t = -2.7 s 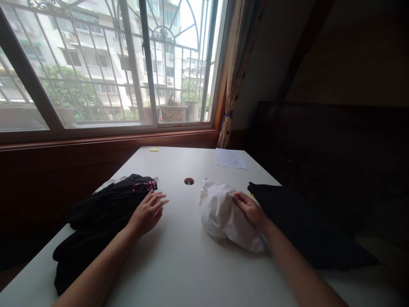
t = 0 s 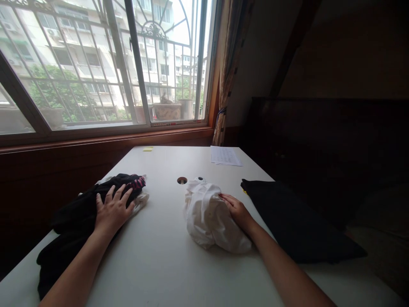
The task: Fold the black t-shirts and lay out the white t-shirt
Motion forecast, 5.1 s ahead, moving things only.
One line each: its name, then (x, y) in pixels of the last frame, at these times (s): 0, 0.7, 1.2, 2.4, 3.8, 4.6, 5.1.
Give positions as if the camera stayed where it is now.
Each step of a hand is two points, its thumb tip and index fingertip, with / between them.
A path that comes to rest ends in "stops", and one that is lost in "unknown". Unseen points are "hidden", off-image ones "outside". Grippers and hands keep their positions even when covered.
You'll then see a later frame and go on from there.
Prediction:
white t-shirt: (213, 217) (211, 220) (211, 220) (182, 229) (195, 242) (198, 233) (208, 228)
left hand: (132, 202)/(131, 188) (132, 204)/(133, 191) (134, 205)/(136, 193) (141, 200)/(140, 202) (157, 217)/(155, 223) (161, 215)/(161, 199) (148, 199)/(147, 194)
right hand: (223, 200)/(218, 196) (224, 204)/(222, 189) (225, 205)/(220, 203) (201, 225)/(201, 227) (215, 220)/(223, 223) (223, 247)/(208, 240) (240, 202)/(242, 211)

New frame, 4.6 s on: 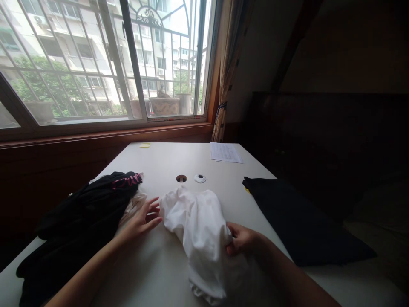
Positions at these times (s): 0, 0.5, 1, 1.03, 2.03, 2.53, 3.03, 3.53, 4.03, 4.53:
white t-shirt: (201, 237) (211, 231) (201, 224) (201, 224) (202, 249) (203, 248) (209, 245) (217, 240) (221, 246) (211, 243)
left hand: (160, 217)/(159, 199) (145, 200)/(144, 194) (140, 212)/(145, 200) (141, 216)/(148, 203) (143, 203)/(144, 199) (149, 205)/(149, 197) (153, 211)/(154, 196) (151, 212)/(154, 201) (153, 234)/(159, 207) (149, 211)/(151, 197)
right hand: (230, 255)/(212, 245) (246, 202)/(247, 211) (278, 184)/(284, 191) (278, 184)/(284, 189) (235, 216)/(230, 225) (222, 213)/(224, 216) unknown

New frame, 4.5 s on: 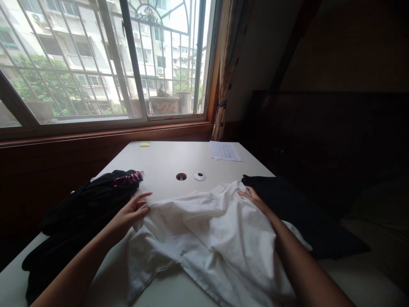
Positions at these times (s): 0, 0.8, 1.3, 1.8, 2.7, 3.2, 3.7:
white t-shirt: (210, 239) (207, 234) (200, 236) (199, 234) (202, 236) (203, 231) (205, 203)
black garment with pink print: (82, 221) (82, 221) (82, 221) (80, 217) (69, 216) (74, 218) (74, 218)
left hand: (150, 207)/(151, 194) (148, 208)/(150, 191) (137, 201)/(143, 191) (124, 197)/(124, 182) (128, 197)/(129, 189) (142, 209)/(148, 199) (118, 149)/(121, 149)
right hand: (238, 189)/(240, 187) (257, 189)/(255, 175) (234, 204)/(225, 199) (236, 204)/(230, 201) (261, 199)/(266, 209) (284, 204)/(282, 211) (279, 153)/(278, 154)

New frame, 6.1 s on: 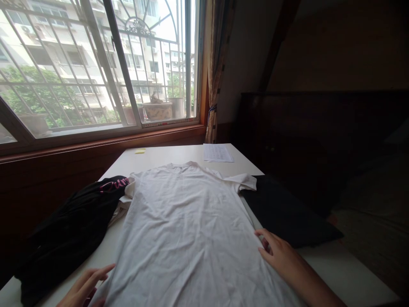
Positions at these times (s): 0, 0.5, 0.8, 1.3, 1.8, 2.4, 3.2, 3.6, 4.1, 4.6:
white t-shirt: (190, 235) (199, 239) (197, 235) (197, 235) (192, 226) (195, 220) (195, 217) stops
right hand: (260, 248)/(253, 237) (293, 264)/(284, 252) (280, 249)/(280, 249) (227, 189)/(224, 184) (217, 175)/(215, 176) (227, 180)/(229, 178) (252, 165)/(251, 166) (241, 155)/(242, 159) (249, 157)/(250, 159) (223, 170)/(221, 170)

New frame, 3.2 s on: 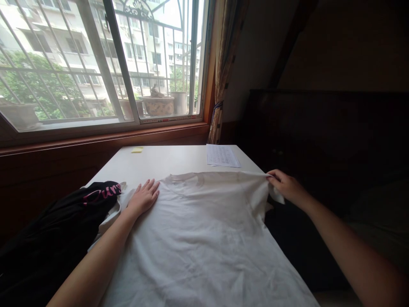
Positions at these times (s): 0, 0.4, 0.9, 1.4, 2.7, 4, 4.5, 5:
white t-shirt: (197, 239) (199, 236) (200, 234) (198, 235) (188, 238) stops
right hand: (268, 178)/(266, 177) (257, 166)/(256, 170) (264, 167)/(264, 169) (230, 180)/(229, 179) (200, 188)/(201, 179) (200, 187)/(201, 179) (201, 188)/(202, 179) (215, 185)/(218, 177)

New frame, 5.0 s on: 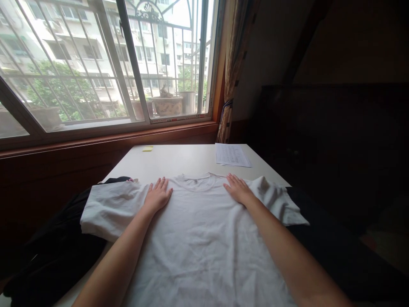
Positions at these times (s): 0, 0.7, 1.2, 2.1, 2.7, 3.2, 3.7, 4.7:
white t-shirt: (197, 237) (193, 233) (194, 233) (197, 234) (202, 241) (200, 248) (202, 249) hidden
right hand: (225, 184)/(227, 177) (209, 183)/(209, 176) (211, 186)/(210, 177) (230, 183)/(233, 176) (229, 186)/(229, 177) (205, 259)/(197, 227) (214, 290)/(199, 257) unknown

